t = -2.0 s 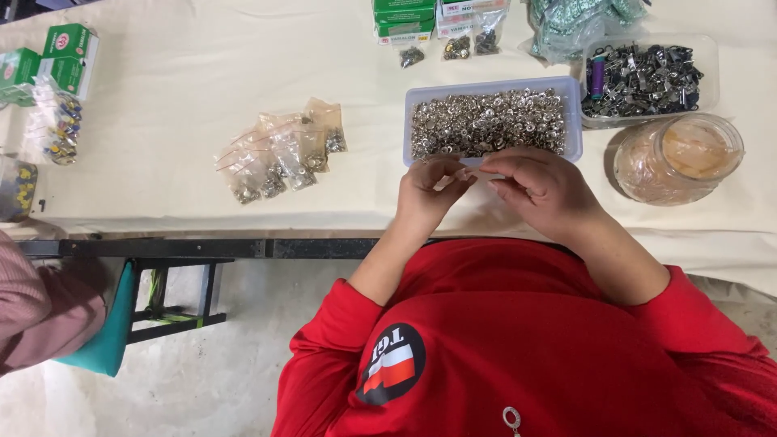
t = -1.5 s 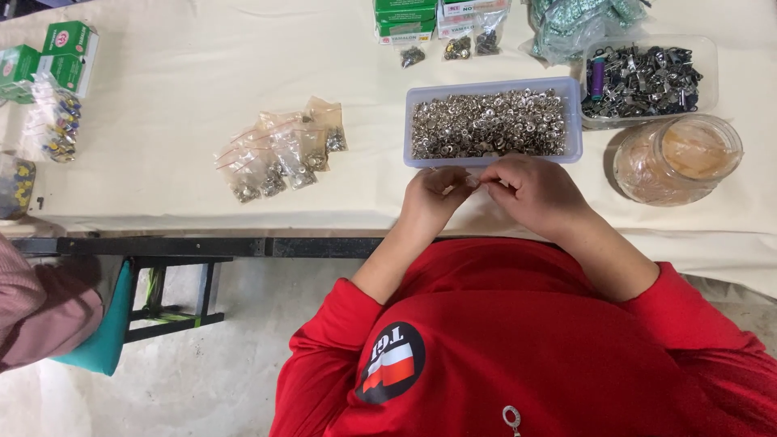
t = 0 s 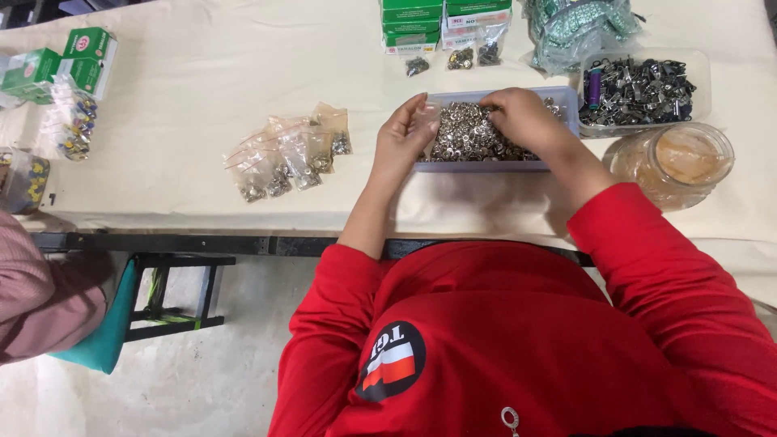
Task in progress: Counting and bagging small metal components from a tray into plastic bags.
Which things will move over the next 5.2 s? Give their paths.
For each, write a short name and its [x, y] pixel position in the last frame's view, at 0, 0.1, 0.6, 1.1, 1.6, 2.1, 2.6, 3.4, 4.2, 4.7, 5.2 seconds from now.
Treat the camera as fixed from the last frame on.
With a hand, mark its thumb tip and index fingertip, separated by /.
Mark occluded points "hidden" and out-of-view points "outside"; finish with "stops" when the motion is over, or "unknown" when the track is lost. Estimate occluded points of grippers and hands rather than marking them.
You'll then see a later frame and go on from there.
small clear zip bag: [427, 118] [433, 113] [449, 119] [455, 125] [456, 130] [456, 132] [456, 130] stops
left hand: [438, 127]/[424, 94] [445, 123]/[428, 92] [461, 127]/[451, 100] [470, 137]/[463, 106] [469, 140]/[463, 111] [467, 144]/[463, 115] [467, 144]/[463, 115] [472, 143]/[468, 113] [465, 145]/[464, 114] stops
right hand: [495, 116]/[481, 104] [484, 124]/[475, 107] [502, 146]/[489, 121] [508, 135]/[499, 126] [510, 123]/[505, 112] [511, 125]/[501, 111] [506, 120]/[497, 108] [477, 126]/[465, 118] [478, 109]/[474, 102] [480, 113]/[465, 108] [484, 109]/[464, 107]

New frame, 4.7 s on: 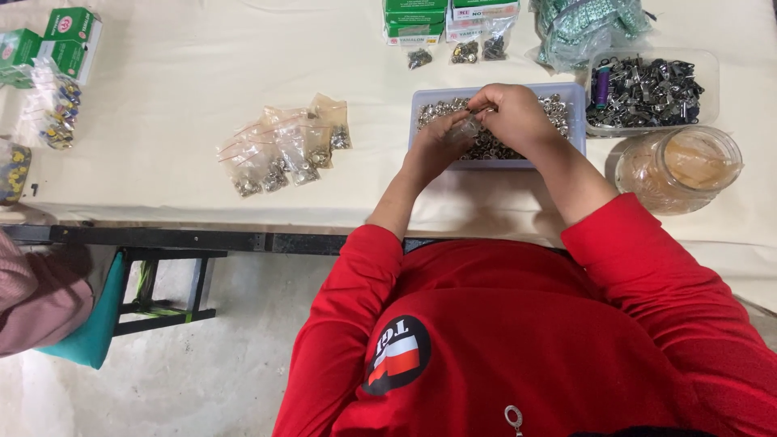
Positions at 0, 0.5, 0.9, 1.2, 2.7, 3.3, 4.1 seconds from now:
right hand: [486, 113]/[471, 107] [491, 109]/[471, 107] [497, 140]/[490, 132] [505, 120]/[500, 113] [483, 121]/[474, 111] [483, 118]/[470, 109] [486, 115]/[481, 103]

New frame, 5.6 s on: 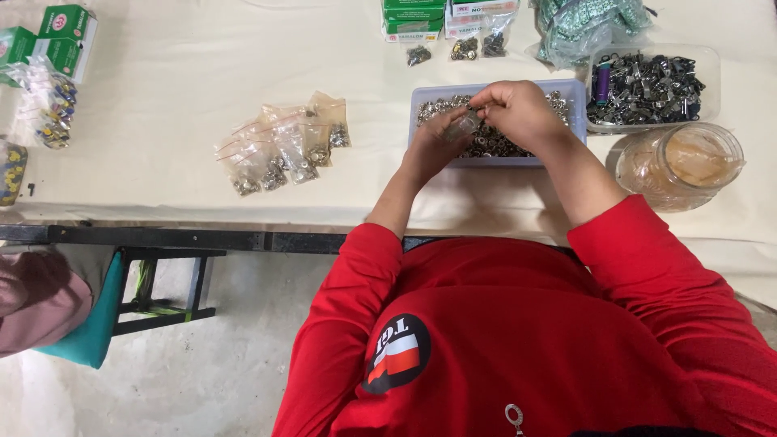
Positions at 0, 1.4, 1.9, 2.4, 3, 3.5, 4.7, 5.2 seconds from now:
right hand: [491, 109]/[475, 104] [479, 114]/[474, 111] [478, 114]/[475, 106] [477, 115]/[472, 107] [486, 113]/[478, 108] [478, 117]/[474, 113] [485, 116]/[480, 110] [477, 124]/[470, 120]

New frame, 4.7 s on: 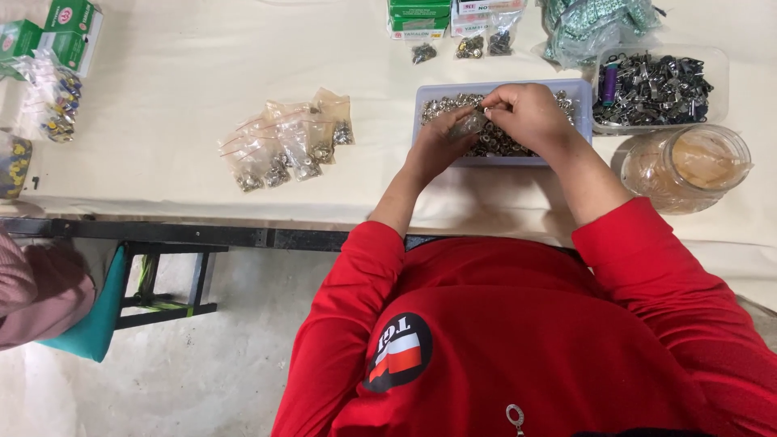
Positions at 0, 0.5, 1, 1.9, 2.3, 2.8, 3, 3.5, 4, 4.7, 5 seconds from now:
small clear zip bag: [469, 123] [459, 119] [463, 124] [322, 156] stops
small clear zip bag: hidden hidden hidden hidden hidden hidden hidden [539, 167] [478, 190] [479, 178] [482, 196]
left hand: [473, 137]/[472, 105] [477, 127]/[476, 101] [474, 149]/[482, 120] [336, 177]/[334, 158] [312, 180]/[286, 150] [358, 167]/[338, 140] [406, 172]/[399, 145] [489, 207]/[472, 147] [479, 212]/[444, 139] [454, 184]/[455, 177] [468, 201]/[475, 184]
right hand: [491, 114]/[486, 109] [483, 123]/[476, 118] [475, 106]/[477, 109] [546, 186]/[532, 169] [690, 148]/[689, 127] [679, 147]/[678, 151] unknown

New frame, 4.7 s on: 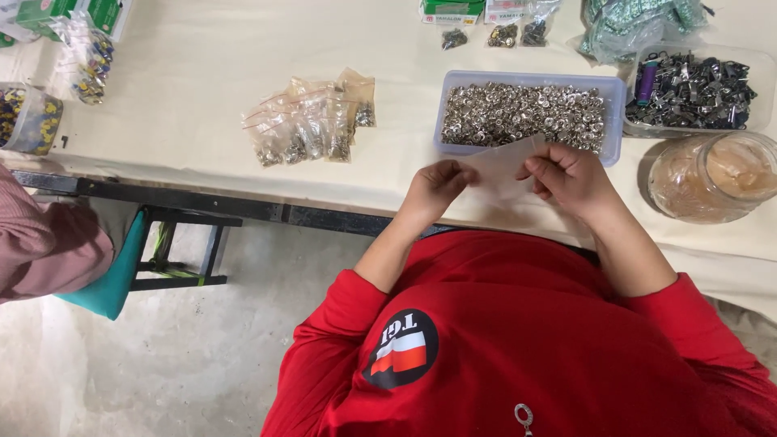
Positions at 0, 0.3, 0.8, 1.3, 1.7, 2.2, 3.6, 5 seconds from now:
small clear zip bag: [500, 168] [501, 185] [492, 176] [500, 207] [494, 224] [463, 128] [490, 113] [489, 110]
left hand: [474, 172]/[475, 165] [487, 190]/[496, 173] [490, 180]/[489, 176] [503, 200]/[512, 198] [497, 242]/[513, 213] [472, 150]/[474, 118] [501, 125]/[497, 93] [500, 123]/[499, 94]
right hand: [527, 160]/[526, 170] [512, 186]/[512, 187] [510, 186]/[505, 169] [506, 209]/[496, 207] [481, 233]/[493, 238] [511, 117]/[497, 109] [524, 102]/[518, 93] [508, 104]/[503, 91]

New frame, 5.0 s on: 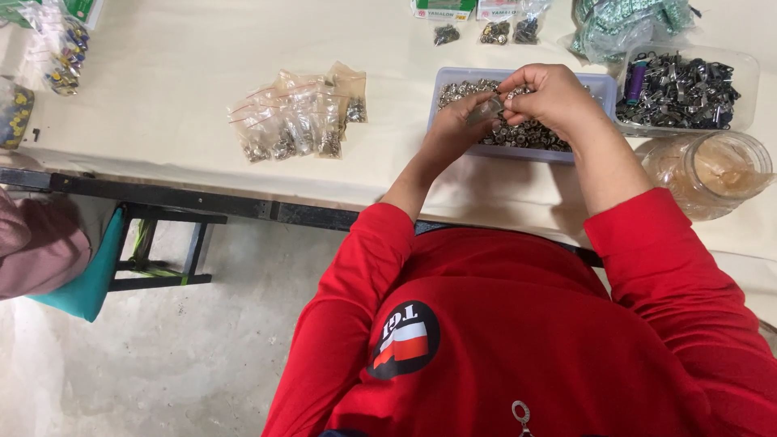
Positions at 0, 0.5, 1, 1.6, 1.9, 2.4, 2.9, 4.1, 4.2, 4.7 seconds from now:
right hand: [505, 105]/[500, 91] [507, 104]/[499, 92] [508, 108]/[499, 93] [514, 104]/[500, 97] [507, 101]/[501, 95] [508, 103]/[495, 97] [516, 94]/[510, 84] [524, 134]/[523, 124] [524, 130]/[521, 122] [529, 104]/[514, 97]

